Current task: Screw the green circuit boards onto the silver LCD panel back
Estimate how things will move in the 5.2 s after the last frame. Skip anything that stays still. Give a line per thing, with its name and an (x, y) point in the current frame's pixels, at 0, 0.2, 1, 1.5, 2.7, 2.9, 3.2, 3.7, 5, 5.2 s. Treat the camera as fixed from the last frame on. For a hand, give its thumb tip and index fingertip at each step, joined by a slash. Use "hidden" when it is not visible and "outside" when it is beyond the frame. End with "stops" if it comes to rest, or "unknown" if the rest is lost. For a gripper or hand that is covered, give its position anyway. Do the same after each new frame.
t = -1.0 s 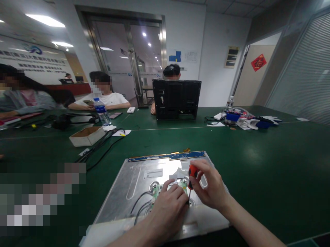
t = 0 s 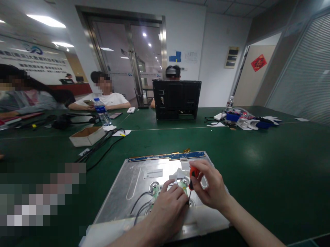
right hand: (194, 177)/(188, 165) (193, 176)/(189, 166) (194, 177)/(188, 165) (191, 178)/(187, 167) (187, 178)/(189, 168) (189, 177)/(186, 166) (193, 178)/(188, 165) (190, 177)/(186, 165) (189, 179)/(187, 169) (192, 177)/(185, 166)

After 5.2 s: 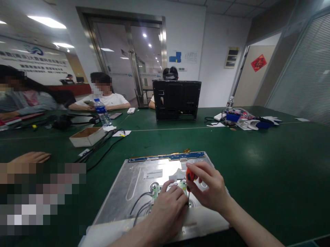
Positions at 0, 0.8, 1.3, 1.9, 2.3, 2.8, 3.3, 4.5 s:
red and black screwdriver: (190, 180) (190, 179) (197, 179) (191, 178) (193, 179) (191, 179) stops
right hand: (192, 178)/(185, 166) (193, 176)/(187, 167) (193, 177)/(195, 168) (194, 177)/(190, 168) (189, 178)/(191, 169) (195, 176)/(190, 165) stops

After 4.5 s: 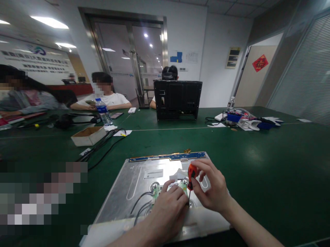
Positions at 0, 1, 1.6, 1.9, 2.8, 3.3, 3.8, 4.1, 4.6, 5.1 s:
right hand: (195, 177)/(190, 167) (191, 179)/(194, 169) (198, 178)/(193, 169) (190, 179)/(194, 170) (189, 180)/(191, 167) (193, 176)/(188, 163) (189, 178)/(189, 167) (191, 176)/(187, 161) (188, 178)/(192, 170) (194, 176)/(190, 163)

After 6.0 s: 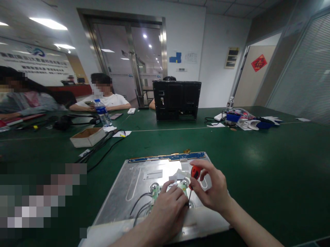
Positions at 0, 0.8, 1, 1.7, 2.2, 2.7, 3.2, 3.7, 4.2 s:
red and black screwdriver: (193, 178) (192, 179) (192, 179) (190, 179) (191, 180) (191, 179) (190, 181) (190, 184) (190, 185)
right hand: (194, 177)/(192, 166) (191, 178)/(191, 167) (189, 177)/(190, 168) (188, 177)/(187, 165) (188, 179)/(188, 165) (194, 180)/(189, 164) (191, 179)/(186, 164) (193, 185)/(186, 169) (193, 187)/(185, 170)

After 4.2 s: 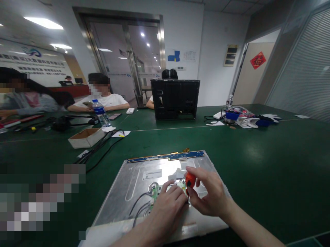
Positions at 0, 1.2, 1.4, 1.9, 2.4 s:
red and black screwdriver: (189, 185) (191, 183) (194, 185) (196, 183) (198, 182)
right hand: (192, 186)/(184, 170) (189, 182)/(187, 170) (192, 183)/(191, 171) (194, 181)/(192, 171) (195, 180)/(192, 170)

